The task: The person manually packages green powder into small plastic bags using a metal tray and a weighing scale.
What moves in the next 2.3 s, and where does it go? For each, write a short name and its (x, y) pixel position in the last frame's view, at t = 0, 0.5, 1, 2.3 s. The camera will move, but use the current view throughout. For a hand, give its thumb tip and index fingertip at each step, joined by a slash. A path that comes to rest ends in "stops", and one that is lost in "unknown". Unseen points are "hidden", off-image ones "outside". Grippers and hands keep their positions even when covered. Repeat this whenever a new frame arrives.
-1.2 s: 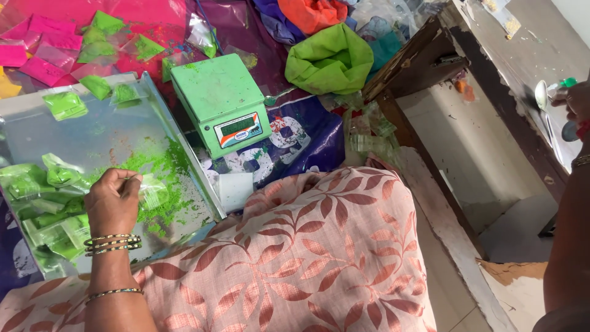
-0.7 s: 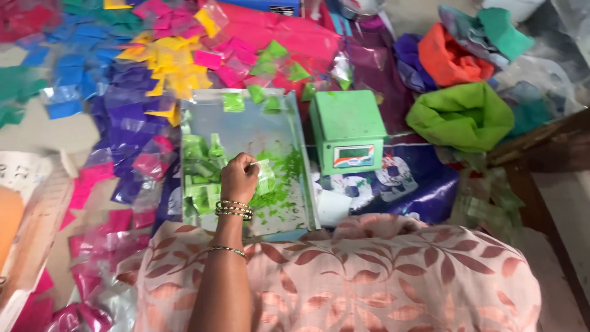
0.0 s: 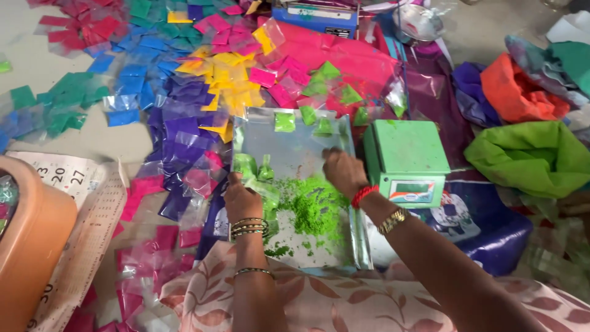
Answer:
metal spoon: (330, 153) (351, 118) (363, 138) hidden
small green powder packet: (324, 125) (325, 124) (337, 151) (330, 153)
left hand: (246, 187)/(240, 176) (255, 185)/(249, 175) (260, 180)/(253, 174) (267, 179)/(259, 174)
right hand: (330, 161)/(329, 159) (334, 123)/(337, 128) (350, 149)/(352, 148) (322, 138)/(336, 132)

